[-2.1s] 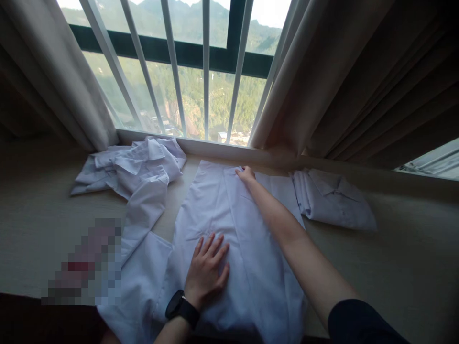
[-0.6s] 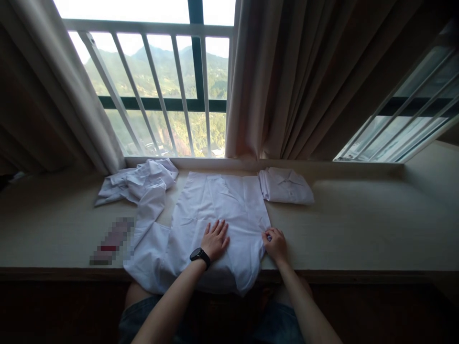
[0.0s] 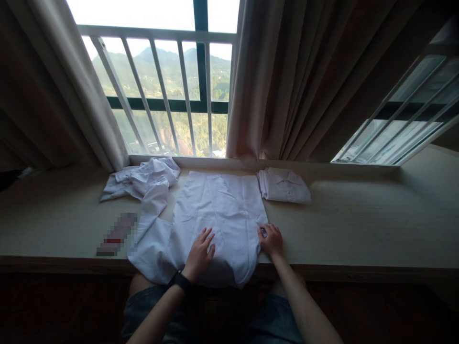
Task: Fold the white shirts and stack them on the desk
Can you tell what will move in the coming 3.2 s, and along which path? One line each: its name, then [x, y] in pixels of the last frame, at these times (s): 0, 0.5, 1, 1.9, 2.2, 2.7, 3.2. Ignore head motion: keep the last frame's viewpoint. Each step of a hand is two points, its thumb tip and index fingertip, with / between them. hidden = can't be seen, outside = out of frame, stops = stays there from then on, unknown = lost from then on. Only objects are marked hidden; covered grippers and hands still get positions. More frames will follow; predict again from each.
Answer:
left hand: [210, 245]/[213, 234] [149, 254]/[131, 258] [135, 271]/[130, 271] unknown
right hand: [260, 229]/[260, 229] [259, 231]/[260, 230] [260, 232]/[261, 231] [260, 232]/[261, 231] [260, 231]/[261, 230] [217, 240]/[218, 227] [208, 220]/[205, 219]

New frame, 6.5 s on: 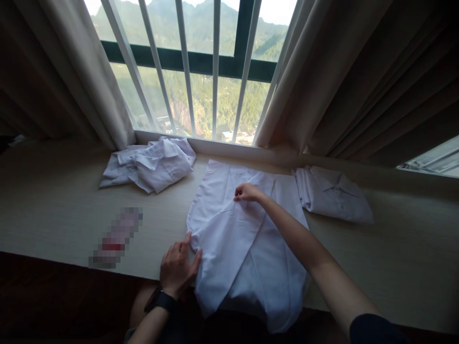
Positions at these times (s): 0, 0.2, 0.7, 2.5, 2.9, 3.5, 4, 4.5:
left hand: [198, 250]/[191, 233] [198, 249]/[188, 234] [197, 259]/[188, 266] [212, 322]/[222, 303] [208, 317]/[219, 299] [212, 315]/[219, 297] stops
right hand: [235, 201]/[236, 199] [237, 200]/[237, 198] [262, 282]/[259, 269] [287, 182]/[284, 182] [282, 175]/[286, 173] unknown

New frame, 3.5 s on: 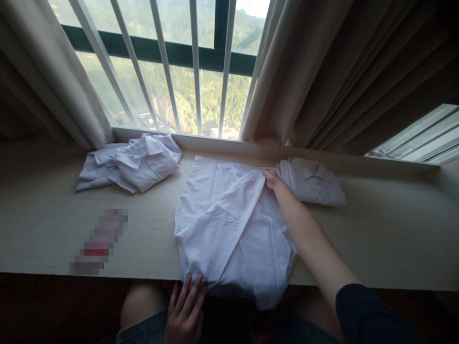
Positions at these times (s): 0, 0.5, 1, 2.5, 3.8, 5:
white long-sleeved shirt: [233, 227] [234, 229] [235, 228] [228, 227] [227, 234] [222, 226]
left hand: [204, 305]/[210, 286] [203, 305]/[209, 288] [205, 303]/[210, 287] [253, 254]/[252, 237] [249, 252]/[253, 236] [246, 254]/[254, 233]

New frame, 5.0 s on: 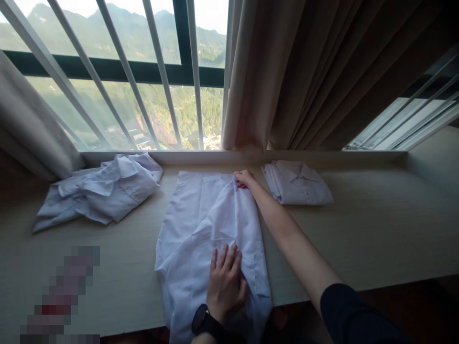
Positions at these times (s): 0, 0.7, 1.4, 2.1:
white long-sleeved shirt: [212, 248] [214, 257] [214, 264] [214, 256]
left hand: [240, 280]/[245, 253] [230, 282]/[232, 259] [167, 281]/[150, 268] [170, 277]/[161, 264]
right hand: [237, 173]/[239, 176] [239, 249]/[234, 232] [224, 229]/[222, 225] [208, 225]/[210, 222]

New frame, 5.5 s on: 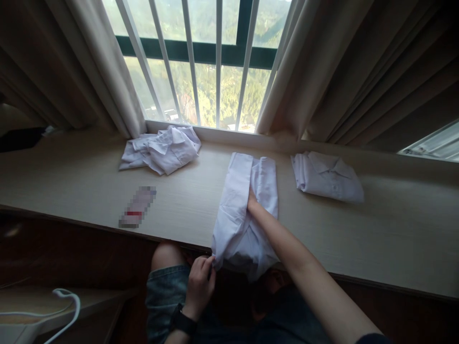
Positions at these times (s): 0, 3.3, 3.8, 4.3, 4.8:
left hand: [211, 267]/[216, 258] [178, 190]/[170, 184] [227, 206]/[230, 195] [225, 207]/[226, 197] [217, 202]/[218, 188]
right hand: [236, 189]/[236, 183] [324, 265]/[329, 259] [335, 250]/[348, 248] [241, 180]/[245, 175] [241, 209]/[234, 208]

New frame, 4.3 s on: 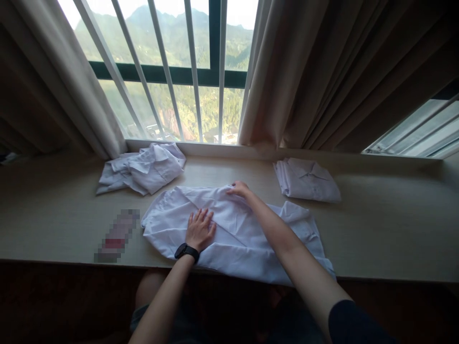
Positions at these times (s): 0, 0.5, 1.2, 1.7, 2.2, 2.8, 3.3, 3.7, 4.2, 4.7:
white long-sleeved shirt: [235, 234] [235, 235] [227, 232] [227, 233] [234, 237] [235, 232] [238, 235] [245, 238] stops
left hand: [214, 223]/[215, 212] [206, 219]/[206, 204] [208, 212]/[211, 205] [208, 211]/[210, 204] [221, 252]/[215, 251] [216, 229]/[213, 219] [204, 238]/[206, 226] [199, 217]/[199, 204] [186, 206]/[190, 202] [197, 219]/[205, 207]
right hand: [228, 192]/[232, 186] [231, 223]/[224, 222] [311, 216]/[304, 212] [335, 245]/[330, 241] [328, 272]/[328, 272] [323, 246]/[331, 242] [319, 239]/[320, 238] [312, 232]/[309, 227] [232, 228]/[229, 226] [229, 232]/[225, 230]

